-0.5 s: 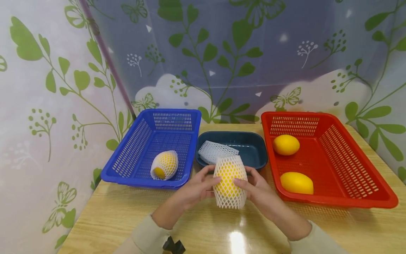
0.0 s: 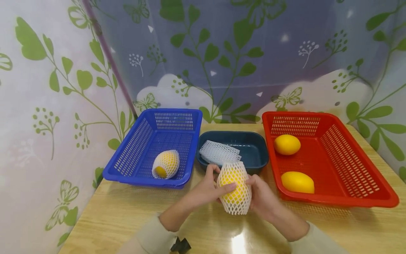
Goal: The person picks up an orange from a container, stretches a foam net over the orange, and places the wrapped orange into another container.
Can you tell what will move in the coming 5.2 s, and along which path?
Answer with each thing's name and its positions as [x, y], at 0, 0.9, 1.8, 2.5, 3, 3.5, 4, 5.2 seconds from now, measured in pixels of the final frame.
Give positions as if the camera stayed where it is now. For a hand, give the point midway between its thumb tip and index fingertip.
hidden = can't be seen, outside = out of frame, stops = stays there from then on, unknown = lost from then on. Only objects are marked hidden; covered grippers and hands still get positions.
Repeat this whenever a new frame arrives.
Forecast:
orange wrapped in white foam net: [234, 187] [231, 184] [227, 178] [194, 146] [160, 138] [136, 134] [140, 143] [150, 156]
left hand: [226, 175] [223, 173] [219, 165] [187, 140] [158, 133] [135, 129] [141, 137] [154, 148]
right hand: [237, 175] [235, 171] [241, 162] [230, 160] [203, 161] [184, 167] stops

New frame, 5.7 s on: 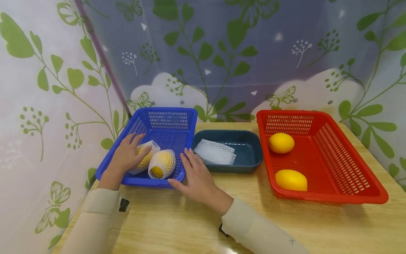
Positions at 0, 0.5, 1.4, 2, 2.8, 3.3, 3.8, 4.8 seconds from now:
yellow orange: [291, 181] [291, 181] [291, 181] [291, 181] [291, 181] [289, 179] [289, 179] [290, 158]
left hand: [150, 140] [150, 134] [205, 144] [245, 157] unknown
right hand: [177, 164] [180, 164] [234, 159] [268, 154] [273, 171] [274, 176] [274, 178] [279, 155]

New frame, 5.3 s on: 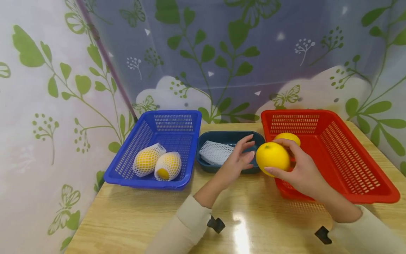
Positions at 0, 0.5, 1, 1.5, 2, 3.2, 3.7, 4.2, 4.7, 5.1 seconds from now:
yellow orange: [273, 159] [250, 166] [236, 174] [232, 182] [232, 191] [231, 195] stops
left hand: [252, 143] [239, 155] [233, 165] [230, 173] [230, 181] [232, 187] stops
right hand: [267, 153] [249, 161] [237, 169] [233, 177] [231, 184] [233, 189] [238, 163] [227, 143] [221, 145] [221, 153]

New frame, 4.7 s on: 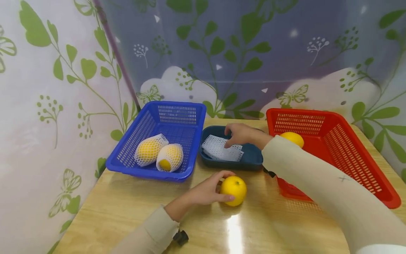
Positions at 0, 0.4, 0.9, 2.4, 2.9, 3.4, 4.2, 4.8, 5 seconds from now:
white foam net sleeve: [221, 147] [221, 147] [221, 147] [225, 138] [235, 149] [235, 152] [231, 163] [231, 167] [236, 174]
left hand: [233, 183] [233, 183] [233, 183] [233, 183] [233, 182] [233, 182] [219, 149] [218, 151] [221, 153]
right hand: [224, 141] [224, 149] [227, 156] [238, 143] [248, 161] [246, 164] [242, 173] [243, 162] [238, 153]

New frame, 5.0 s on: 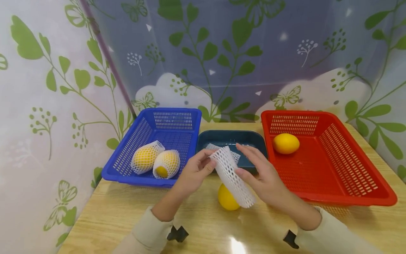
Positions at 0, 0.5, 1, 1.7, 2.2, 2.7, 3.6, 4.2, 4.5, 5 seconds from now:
yellow orange: [231, 196] [231, 196] [231, 196] [231, 196] [231, 196] [231, 196] [231, 195] [234, 189] [232, 179] [231, 178]
white foam net sleeve: [232, 177] [240, 193] [226, 198] [230, 187] [231, 188] [234, 191] [231, 192] [234, 184] [231, 172] [231, 175]
left hand: [217, 157] [227, 167] [223, 168] [218, 171] [218, 181] [221, 183] [222, 181] [224, 177] [222, 167] [221, 163]
right hand: [234, 156] [227, 165] [232, 164] [234, 175] [240, 181] [242, 186] [240, 182] [239, 174] [239, 165] [240, 167]

